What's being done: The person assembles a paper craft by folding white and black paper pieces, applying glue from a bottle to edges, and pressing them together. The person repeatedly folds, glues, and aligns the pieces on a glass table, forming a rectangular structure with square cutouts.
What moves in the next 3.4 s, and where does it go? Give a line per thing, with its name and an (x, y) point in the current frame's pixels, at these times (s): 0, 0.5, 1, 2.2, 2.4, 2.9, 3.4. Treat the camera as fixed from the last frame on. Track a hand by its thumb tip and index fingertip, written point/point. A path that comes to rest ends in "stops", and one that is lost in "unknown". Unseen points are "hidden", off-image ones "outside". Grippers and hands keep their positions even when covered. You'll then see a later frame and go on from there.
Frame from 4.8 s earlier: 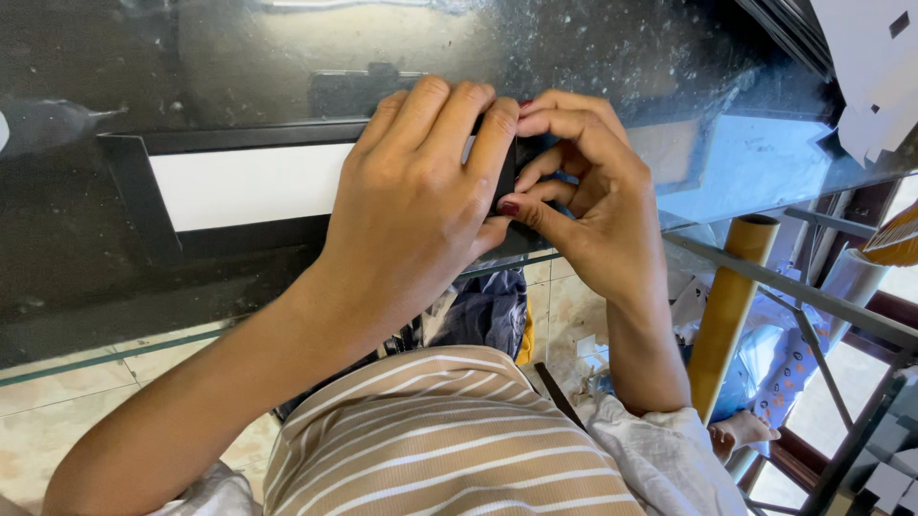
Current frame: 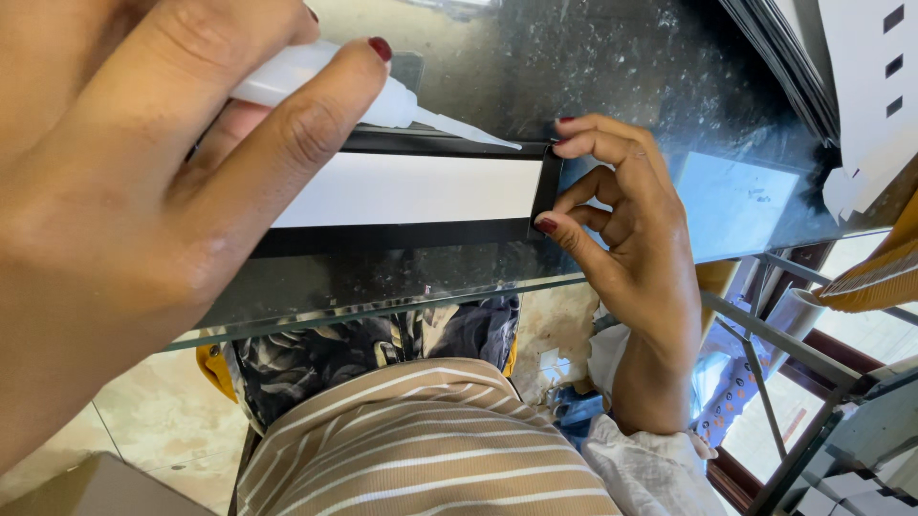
black and white paper tray: (351, 192) (338, 189) (355, 187) (376, 187) (376, 186) (364, 187) (360, 184)
white plastic glue bottle: hidden hidden (293, 141) (331, 329) (366, 287) (429, 278) (448, 269)
right hand: (542, 213)/(563, 150) (543, 213)/(555, 147) (543, 216)/(587, 156) (541, 239)/(561, 201) (551, 230)/(564, 196) (554, 230)/(564, 203) (555, 228)/(561, 204)

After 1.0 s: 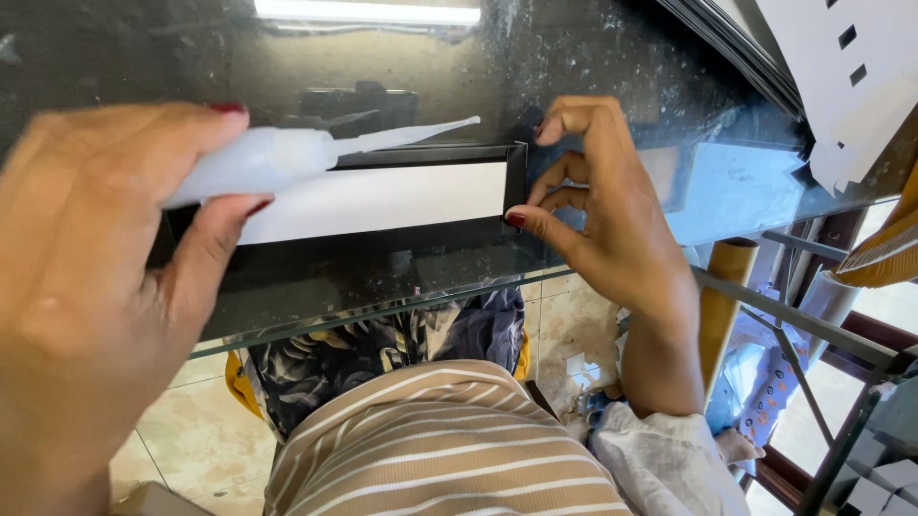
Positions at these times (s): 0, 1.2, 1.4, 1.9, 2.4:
black and white paper tray: (333, 201) (352, 199) (353, 198) (344, 201) (341, 199)
white plastic glue bottle: (261, 162) (315, 327) (342, 286) (393, 272) (406, 261)
left hand: (261, 196)/(214, 133) (297, 353)/(283, 287) (341, 303)/(318, 248) (410, 278)/(390, 235) (427, 263)/(420, 228)
right hand: (511, 211)/(541, 151) (512, 233)/(525, 195) (520, 223)/(528, 191) (524, 224)/(530, 197) (526, 222)/(529, 199)

